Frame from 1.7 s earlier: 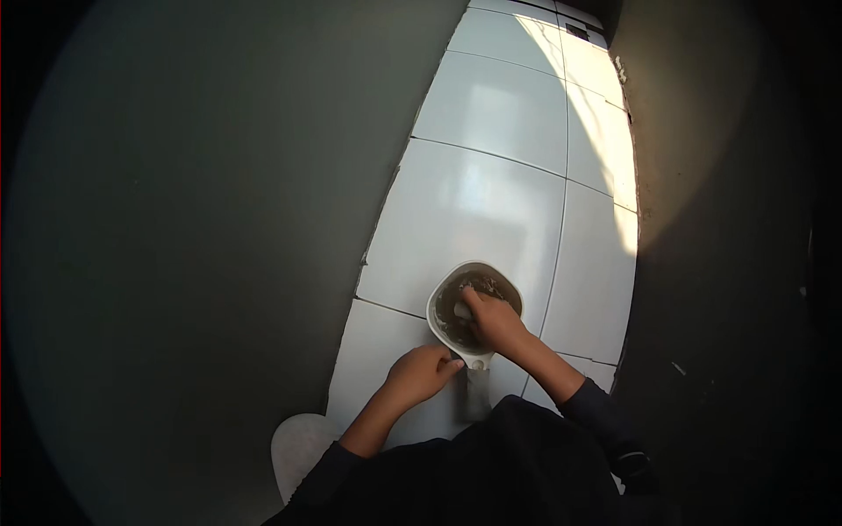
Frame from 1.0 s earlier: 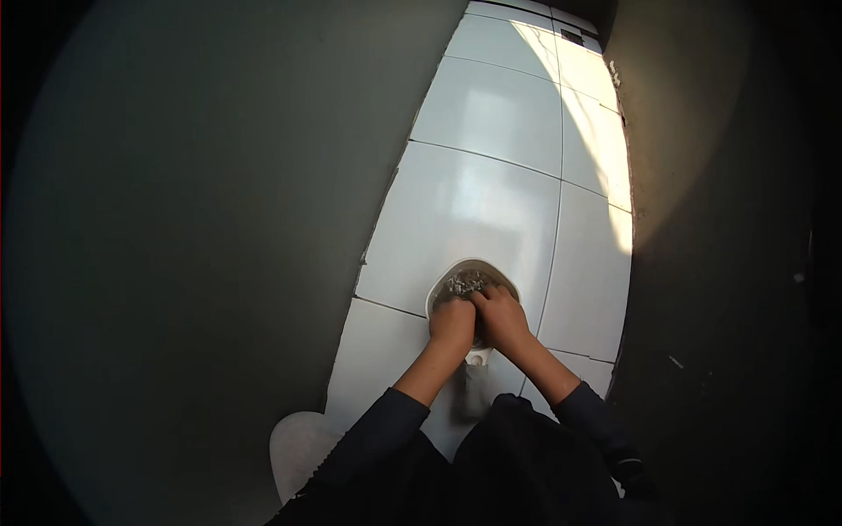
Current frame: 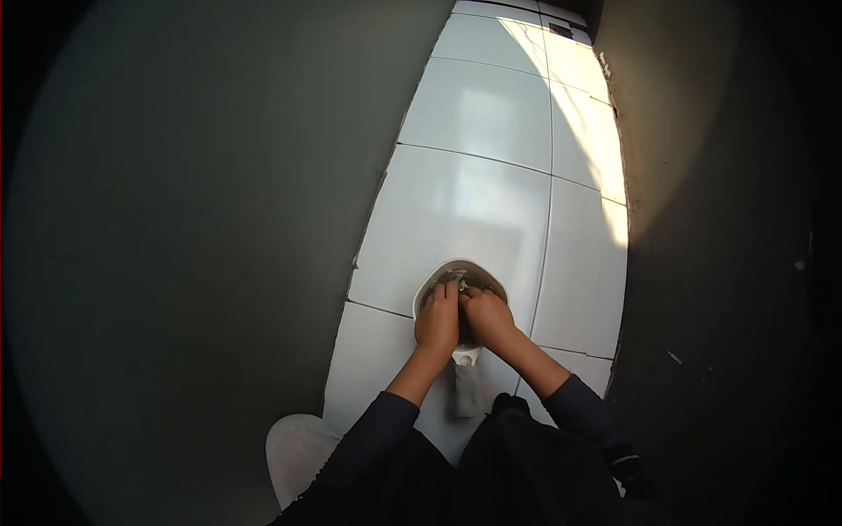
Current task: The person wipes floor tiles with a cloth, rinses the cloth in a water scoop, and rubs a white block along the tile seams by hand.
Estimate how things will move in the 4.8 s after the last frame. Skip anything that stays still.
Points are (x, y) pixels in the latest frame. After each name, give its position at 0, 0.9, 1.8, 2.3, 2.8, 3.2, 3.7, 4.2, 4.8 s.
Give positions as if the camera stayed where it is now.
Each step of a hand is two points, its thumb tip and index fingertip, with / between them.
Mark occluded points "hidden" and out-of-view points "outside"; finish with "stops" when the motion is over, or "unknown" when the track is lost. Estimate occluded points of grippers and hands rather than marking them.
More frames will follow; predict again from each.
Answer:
gray-green wiping cloth: (463, 295) (468, 299) (513, 309) (530, 325) (553, 315) (591, 313) (616, 341) (619, 309) (562, 353)
left hand: (448, 309)/(450, 291) (450, 305)/(453, 283) (494, 298)/(503, 288) (513, 301)/(508, 306) (541, 296)/(537, 299) (552, 303)/(542, 302) (569, 339)/(568, 332) (587, 334)/(600, 327) (479, 394)/(459, 384)
right hand: (470, 310)/(465, 305) (459, 328)/(472, 334) (519, 319)/(518, 276) (550, 338)/(542, 305) (562, 328)/(561, 309) (613, 306)/(610, 292) (649, 346)/(649, 342) (660, 341)/(660, 330) (547, 360)/(570, 327)

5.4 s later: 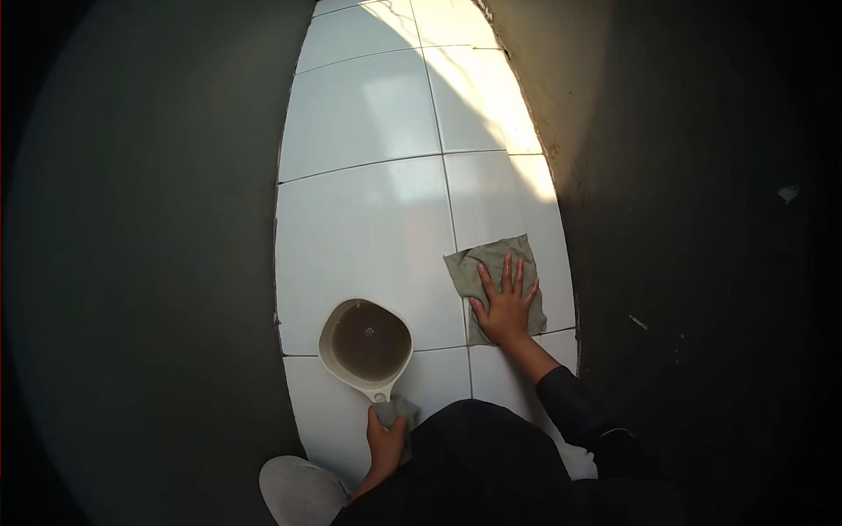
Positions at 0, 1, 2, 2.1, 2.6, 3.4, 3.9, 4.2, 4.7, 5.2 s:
white plastic water scoop: (366, 346) (370, 386) (363, 396) stops
gray-green wiping cloth: hidden (465, 181) (425, 195) (420, 177) (388, 323) (322, 243) (319, 273) (335, 178) (303, 218) (309, 330)
left hand: (402, 415)/(389, 406) (378, 453)/(358, 447) (328, 437)/(310, 413) (320, 429)/(306, 407) (277, 411)/(274, 394) (242, 409)/(243, 389) (244, 403)/(245, 383) (242, 399)/(242, 377) stops

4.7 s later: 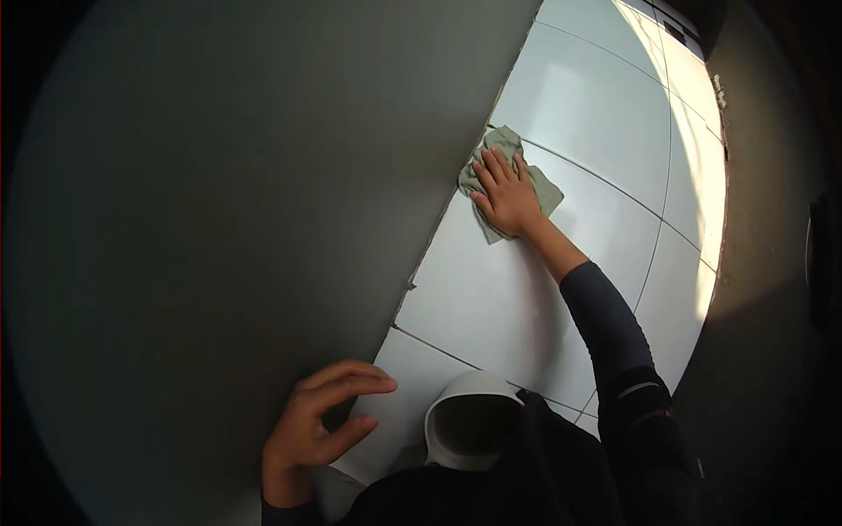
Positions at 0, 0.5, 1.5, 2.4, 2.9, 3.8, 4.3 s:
gray-green wiping cloth: (507, 185) (446, 318) (511, 208) (535, 190) (464, 327) (677, 268) (515, 341)
right hand: (476, 193)/(478, 161) (419, 344)/(404, 311) (485, 213)/(486, 178) (510, 185)/(512, 155) (445, 357)/(425, 330) (670, 254)/(682, 234) (498, 361)/(476, 344)

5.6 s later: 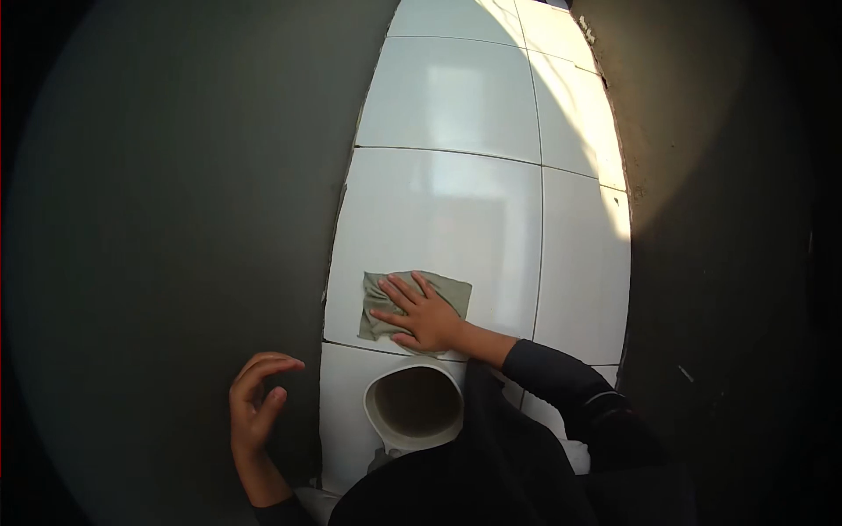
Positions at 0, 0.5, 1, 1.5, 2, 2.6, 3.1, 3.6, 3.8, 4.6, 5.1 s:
gray-green wiping cloth: (412, 309) (480, 328) (582, 295) (576, 388) (685, 474) hidden hidden hidden hidden outside outside
left hand: (288, 394)/(294, 367) (286, 390)/(293, 367) (286, 393)/(294, 368) outside outside (360, 505)/(357, 493) (371, 505)/(370, 492) outside outside (413, 524)/(390, 506) (406, 453)/(382, 445)
right hand: (394, 336)/(373, 312) (460, 343)/(451, 315) (568, 297)/(573, 270) (580, 398)/(584, 378) (706, 471)/(704, 449) unknown

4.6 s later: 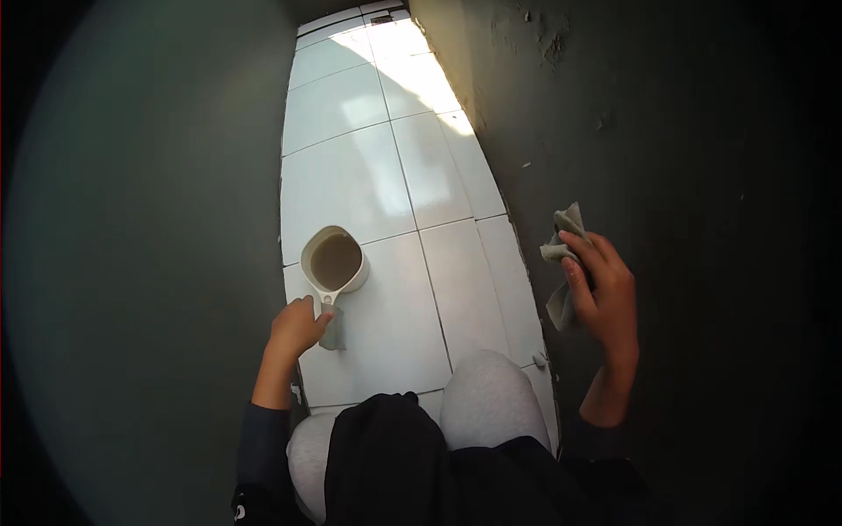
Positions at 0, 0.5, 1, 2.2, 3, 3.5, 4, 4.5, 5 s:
white plastic water scoop: (334, 262) (335, 262) (369, 260) (477, 260) stops
gray-green wiping cloth: (566, 260) (533, 300) (520, 302) (525, 283) (330, 305) (308, 238) (320, 364) (308, 262) (317, 369)
left hand: (329, 316)/(314, 309) (344, 313)/(331, 318) (367, 315)/(356, 320) (436, 319)/(402, 286) (325, 394)/(332, 377) (310, 388)/(316, 371) (326, 398)/(334, 380) (317, 391)/(322, 378) (331, 395)/(339, 382)
right hand: (570, 260)/(570, 234) (537, 295)/(533, 276) (524, 300)/(520, 282) (555, 259)/(526, 242) (335, 335)/(318, 320) (292, 268)/(288, 246) (330, 394)/(311, 384) (291, 288)/(286, 266) (325, 400)/(308, 388)

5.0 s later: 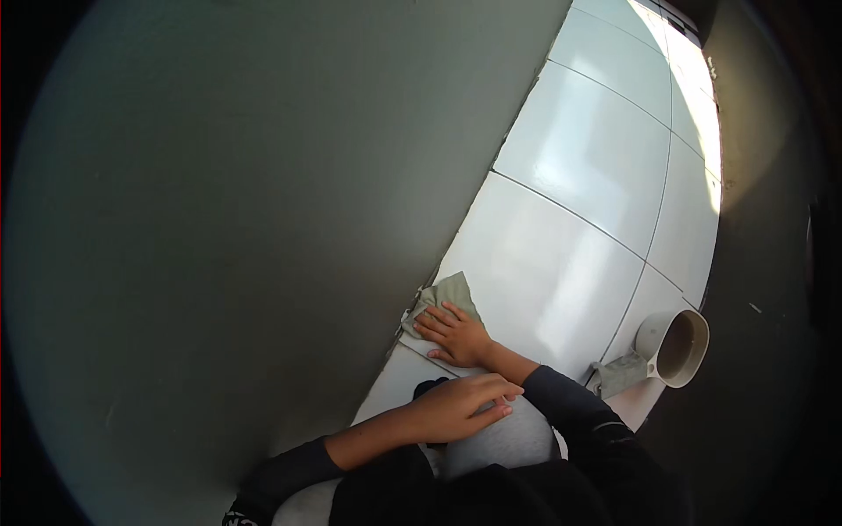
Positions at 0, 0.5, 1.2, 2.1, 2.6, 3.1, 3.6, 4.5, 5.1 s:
gray-green wiping cloth: (441, 308) (519, 188) (429, 334) (574, 363) (621, 431) stops
small white block: hidden hidden hidden (625, 451) (625, 451) (657, 424) (694, 383) (689, 348) (697, 330)
left hand: (509, 410)/(520, 392) (487, 385)/(485, 377) (518, 439)/(514, 425) (582, 418)/(585, 407) (612, 393)/(618, 383) (619, 402)/(627, 395) (627, 411)/(628, 402) (602, 494)/(632, 490) (585, 409)/(615, 410)
right hand: (429, 353)/(417, 325) (488, 208)/(494, 179) (420, 378)/(407, 354) (557, 394)/(573, 367) (610, 436)/(621, 421) (613, 449)/(620, 442) (684, 387)/(700, 367) (675, 357)/(687, 335) (697, 335)/(698, 314)

